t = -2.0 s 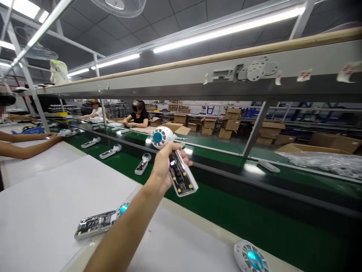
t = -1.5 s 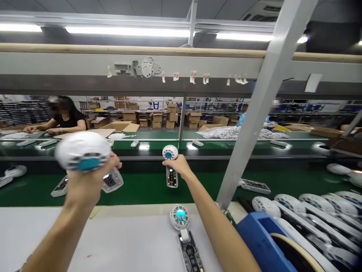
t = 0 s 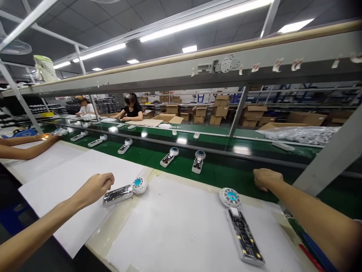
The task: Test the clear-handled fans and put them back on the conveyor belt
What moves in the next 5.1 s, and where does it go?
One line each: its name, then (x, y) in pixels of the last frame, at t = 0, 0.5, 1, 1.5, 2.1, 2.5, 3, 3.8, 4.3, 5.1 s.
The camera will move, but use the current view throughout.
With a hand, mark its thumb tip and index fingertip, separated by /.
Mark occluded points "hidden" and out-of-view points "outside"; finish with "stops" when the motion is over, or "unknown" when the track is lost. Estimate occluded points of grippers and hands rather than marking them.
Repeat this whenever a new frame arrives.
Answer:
white clear-handled fan: (126, 193) (127, 195) (187, 132) (209, 123) (204, 119) stops
white clear-handled fan: (268, 175) (238, 170) (231, 120) (251, 114) (233, 117) (234, 117) stops
left hand: (112, 180)/(112, 187) (127, 204)/(127, 198) (191, 136)/(190, 131) (219, 132)/(209, 119) (213, 130)/(203, 115) (214, 130)/(203, 114) (215, 130)/(202, 114) (218, 128)/(203, 116) (217, 130)/(205, 116) (214, 129)/(202, 116)

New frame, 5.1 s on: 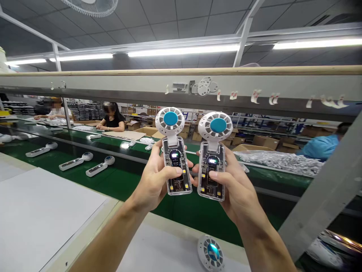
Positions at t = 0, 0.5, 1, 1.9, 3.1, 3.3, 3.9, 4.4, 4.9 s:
white clear-handled fan: (175, 151) (153, 160) (132, 154) (155, 179) (138, 182) stops
white clear-handled fan: (213, 156) hidden hidden (186, 197) hidden hidden (143, 185) stops
white clear-handled fan: hidden hidden hidden (268, 237) (268, 237) (268, 237) (268, 237) (200, 212) (170, 182)
white clear-handled fan: hidden hidden hidden (246, 217) (246, 217) (246, 217) (215, 202) (208, 199) (196, 190)
left hand: (185, 167)/(174, 143) (166, 158)/(153, 149) (156, 153)/(149, 153) (163, 177)/(161, 173) (198, 182)/(180, 189) (198, 181)/(184, 196) (190, 176)/(181, 195) (190, 216)/(185, 196) (169, 192)/(172, 176)

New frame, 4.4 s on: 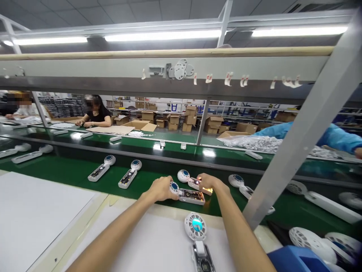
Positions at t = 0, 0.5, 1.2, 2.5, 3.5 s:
white clear-handled fan: (187, 194) (158, 170) (154, 159) (153, 135) (154, 135)
white clear-handled fan: (195, 182) (183, 175) (204, 140) (202, 133) (191, 138)
left hand: (178, 198)/(173, 182) (158, 180)/(161, 165) (154, 158)/(156, 161) (163, 150)/(152, 125) (160, 151)/(152, 124)
right hand: (196, 185)/(197, 183) (187, 179)/(190, 179) (201, 146)/(200, 144) (195, 149)/(197, 129) (185, 154)/(189, 129)

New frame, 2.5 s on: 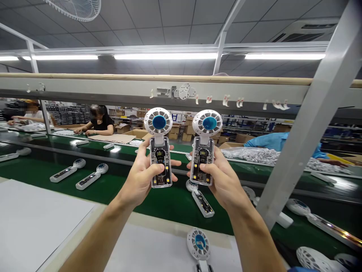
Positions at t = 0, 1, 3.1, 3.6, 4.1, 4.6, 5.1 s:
white clear-handled fan: (159, 147) (161, 148) (122, 162) (147, 177) (138, 189) (124, 187) (124, 187)
white clear-handled fan: (204, 147) (194, 151) hidden (210, 177) (202, 176) (158, 237) (157, 240)
white clear-handled fan: (200, 199) (200, 199) (200, 199) (200, 199) (200, 199) (128, 183) (97, 168)
white clear-handled fan: (269, 209) (269, 209) (269, 209) (269, 209) (269, 209) (269, 209) (158, 183)
left hand: (169, 163)/(159, 139) (167, 163)/(158, 138) (132, 148)/(126, 151) (164, 167)/(164, 160) (150, 182)/(145, 173) (121, 181)/(115, 181) (118, 166)/(118, 168)
right hand: (199, 162)/(200, 142) (189, 167)/(192, 143) unknown

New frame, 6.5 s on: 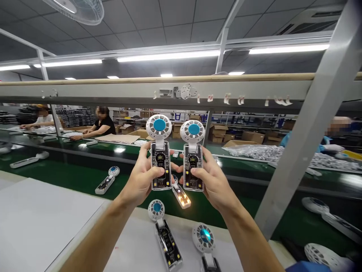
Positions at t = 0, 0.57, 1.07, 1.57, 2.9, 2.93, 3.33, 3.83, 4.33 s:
white clear-handled fan: (160, 152) (149, 152) (150, 154) (144, 156) (122, 163) (130, 163) (147, 181) (139, 184) (139, 184)
white clear-handled fan: (193, 155) (187, 154) (188, 154) (184, 155) (209, 163) (200, 165) (194, 195) (189, 193) (189, 193)
white clear-handled fan: (180, 193) (180, 193) (180, 193) (180, 193) (180, 193) (180, 193) (180, 193) (124, 181) (126, 170)
white clear-handled fan: (331, 218) (331, 218) (331, 218) (331, 218) (331, 218) (331, 218) (331, 218) (331, 218) (264, 200)
left hand: (168, 167)/(160, 144) (167, 166)/(164, 147) (169, 166)/(163, 147) (169, 166)/(165, 149) (151, 158)/(147, 156) (154, 161)/(149, 158) (153, 177)/(148, 177) (120, 175)/(108, 175) (120, 174)/(117, 174)
right hand: (189, 166)/(191, 145) (188, 166)/(191, 142) (188, 165)/(191, 143) (187, 165)/(189, 143) (200, 163)/(204, 158) (200, 163)/(204, 158) (190, 187)/(194, 189) (213, 187)/(222, 183) (214, 191)/(217, 192)

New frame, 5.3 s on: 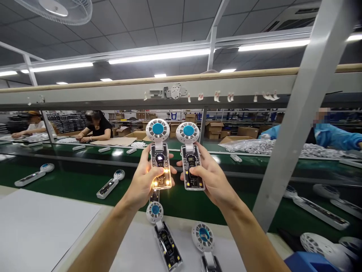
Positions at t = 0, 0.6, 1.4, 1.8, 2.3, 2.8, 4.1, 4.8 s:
white clear-handled fan: (159, 154) (153, 154) (152, 154) (153, 155) (146, 168) (129, 160) (100, 187) (100, 187)
white clear-handled fan: (191, 156) (174, 156) (180, 157) (182, 157) (195, 167) (226, 161) (140, 191) (140, 191)
white clear-handled fan: (314, 208) (314, 208) (314, 208) (314, 208) (314, 208) (314, 208) (164, 168) (117, 157)
white clear-handled fan: hidden hidden hidden (278, 205) (278, 205) (278, 205) (278, 205) (208, 184)
left hand: (167, 167)/(160, 145) (167, 169)/(159, 144) (166, 167)/(158, 147) (166, 167)/(160, 146) (162, 159)/(153, 156) (142, 156)/(137, 156) (173, 168)/(168, 167) (135, 153)/(138, 150)
right hand: (188, 167)/(190, 140) (185, 168)/(186, 139) (186, 168)/(189, 142) (186, 168)/(189, 142) (188, 162)/(191, 161) (198, 161)/(203, 157) (180, 159)/(181, 161) (202, 169)/(204, 170)

